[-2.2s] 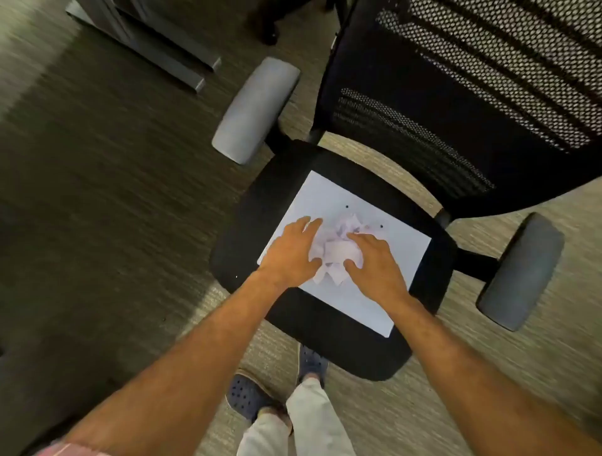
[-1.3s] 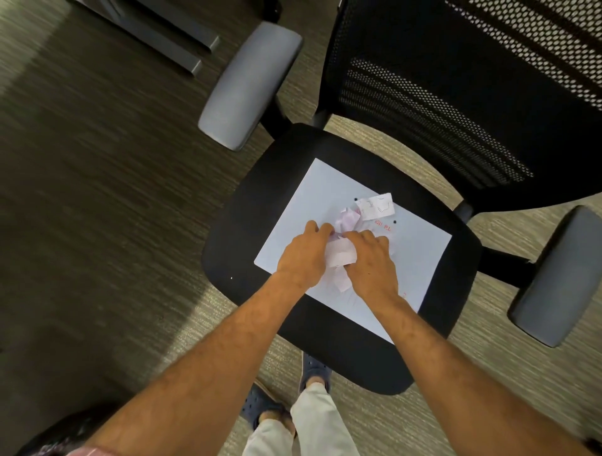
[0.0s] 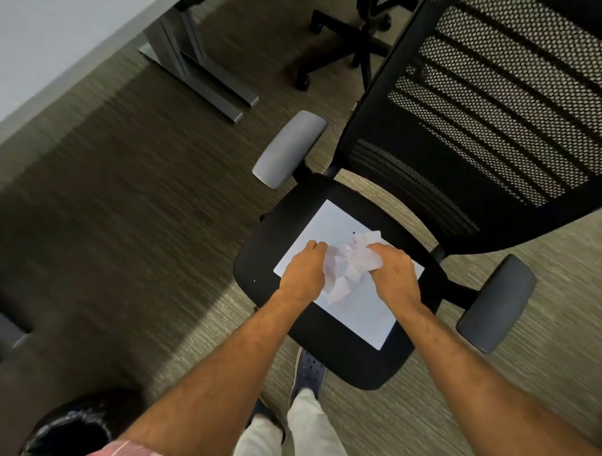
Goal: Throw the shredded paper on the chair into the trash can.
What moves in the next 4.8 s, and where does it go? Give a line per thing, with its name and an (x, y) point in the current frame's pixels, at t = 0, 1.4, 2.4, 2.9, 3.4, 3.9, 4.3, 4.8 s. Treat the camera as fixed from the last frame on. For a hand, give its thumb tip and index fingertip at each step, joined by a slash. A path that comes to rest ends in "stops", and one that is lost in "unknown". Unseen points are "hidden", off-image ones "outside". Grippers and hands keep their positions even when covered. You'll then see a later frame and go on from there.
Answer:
bunch of torn white paper: (332, 263) outside outside hidden hidden hidden hidden hidden
bunch of torn white paper: (364, 258) outside outside hidden hidden hidden hidden hidden
left hand: (320, 277)/(328, 248) outside outside outside outside (291, 350)/(275, 283) (334, 300)/(333, 269) (341, 296)/(337, 272)
right hand: (364, 264)/(367, 254) outside outside/(59, 454) outside outside (335, 323)/(340, 280) (379, 269)/(386, 249) (363, 255)/(364, 227)

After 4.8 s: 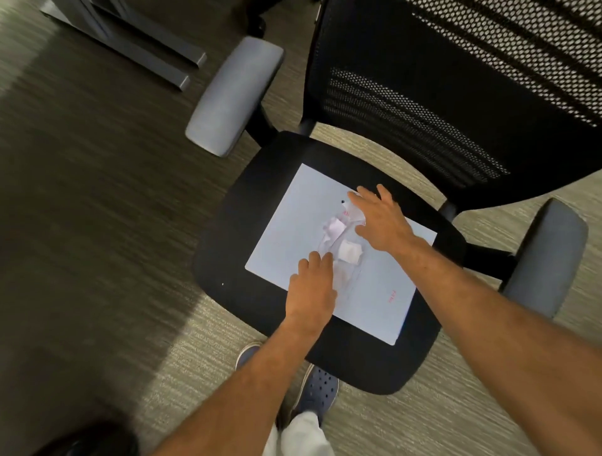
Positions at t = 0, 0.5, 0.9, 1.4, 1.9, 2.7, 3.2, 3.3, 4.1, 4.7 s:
white paper scrap: (337, 273) (334, 272) (321, 266) (135, 342) hidden outside hidden hidden hidden hidden
white paper scrap: (356, 214) (369, 234) (375, 237) (265, 261) hidden outside hidden hidden hidden hidden
left hand: (336, 286)/(328, 255) (329, 280)/(324, 261) (317, 270)/(316, 259) (129, 336)/(142, 323) outside outside outside outside outside (327, 248)/(337, 210)
right hand: (358, 229)/(354, 191) (367, 242)/(370, 223) (379, 234)/(383, 230) (278, 260)/(280, 255) outside outside outside outside outside/(47, 282) (353, 267)/(373, 241)

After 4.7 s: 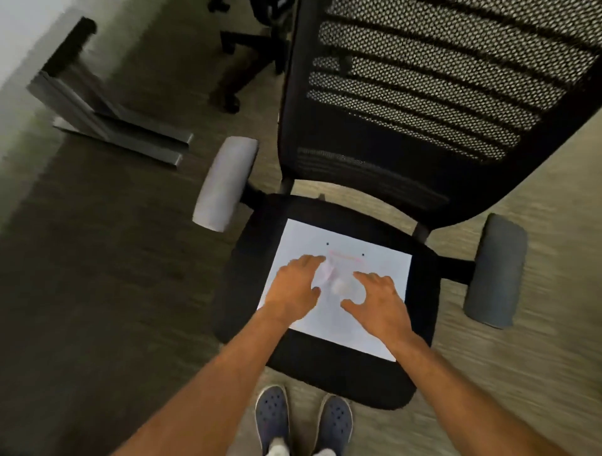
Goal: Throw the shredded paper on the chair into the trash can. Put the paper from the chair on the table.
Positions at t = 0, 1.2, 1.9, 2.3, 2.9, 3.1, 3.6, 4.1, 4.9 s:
white paper scrap: (326, 271) (320, 288) outside outside outside hidden hidden hidden hidden
white paper scrap: (340, 286) (351, 289) (143, 427) outside outside hidden hidden hidden hidden
left hand: (319, 288)/(322, 256) (321, 287)/(323, 282) outside outside outside outside outside outside (277, 302)/(272, 282)
right hand: (343, 301)/(356, 275) (342, 290)/(343, 284) (135, 432)/(131, 442) outside outside outside outside outside/(153, 450) (391, 320)/(401, 303)

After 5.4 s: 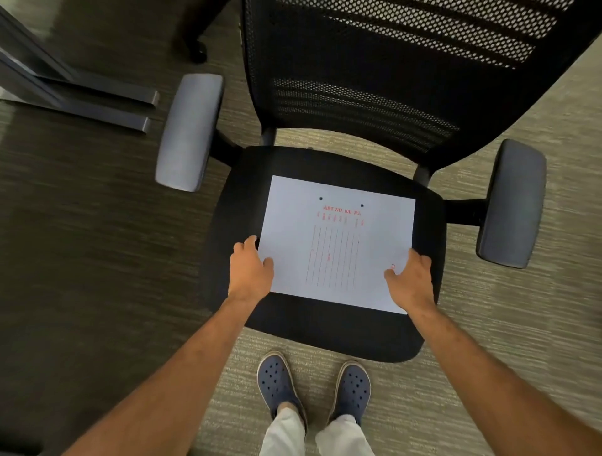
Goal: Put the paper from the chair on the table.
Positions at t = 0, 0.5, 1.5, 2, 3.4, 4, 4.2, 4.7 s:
white paper file with red print: (336, 244) (338, 251) (269, 250) hidden hidden hidden hidden outside
left hand: (269, 258)/(253, 237) (268, 264)/(261, 250) (109, 316)/(107, 289) unknown
right hand: (389, 270)/(403, 254) (399, 273)/(421, 260) (412, 243)/(419, 214) unknown

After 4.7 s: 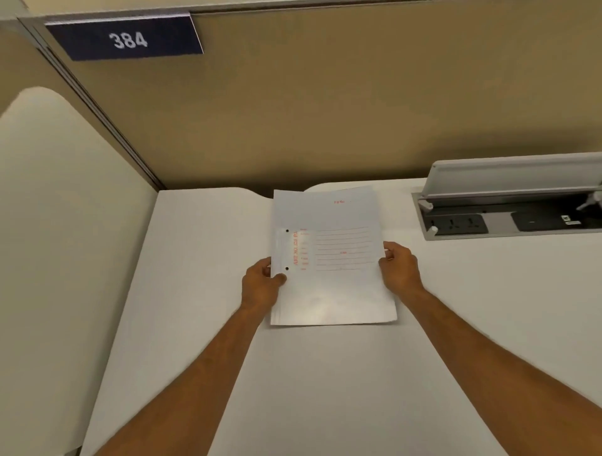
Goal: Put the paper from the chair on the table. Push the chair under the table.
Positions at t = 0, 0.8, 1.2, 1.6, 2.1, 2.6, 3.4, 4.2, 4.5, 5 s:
left hand: (282, 279)/(279, 262) (330, 286)/(312, 256) outside/(395, 384) unknown
right hand: (388, 260)/(377, 252) (411, 279)/(429, 253) outside unknown

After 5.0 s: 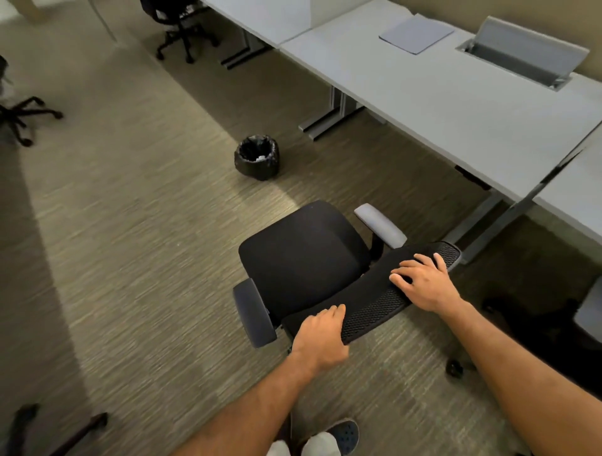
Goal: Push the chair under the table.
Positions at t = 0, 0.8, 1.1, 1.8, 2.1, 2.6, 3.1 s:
black mesh office chair: (334, 277) (324, 240) (320, 219) (337, 169) (349, 155) (356, 145) (362, 148)
left hand: (348, 340)/(341, 302) (293, 265)/(304, 242) (281, 210)/(287, 201) (294, 120)/(298, 123) (310, 93)/(315, 98) (331, 67)/(336, 73) (342, 63)/(346, 72)
right hand: (394, 276)/(392, 276) (359, 232)/(362, 237) (345, 203)/(351, 212) (342, 133)/(349, 149) (352, 108)/(358, 126) (367, 81)/(370, 100) (378, 79)/(382, 96)

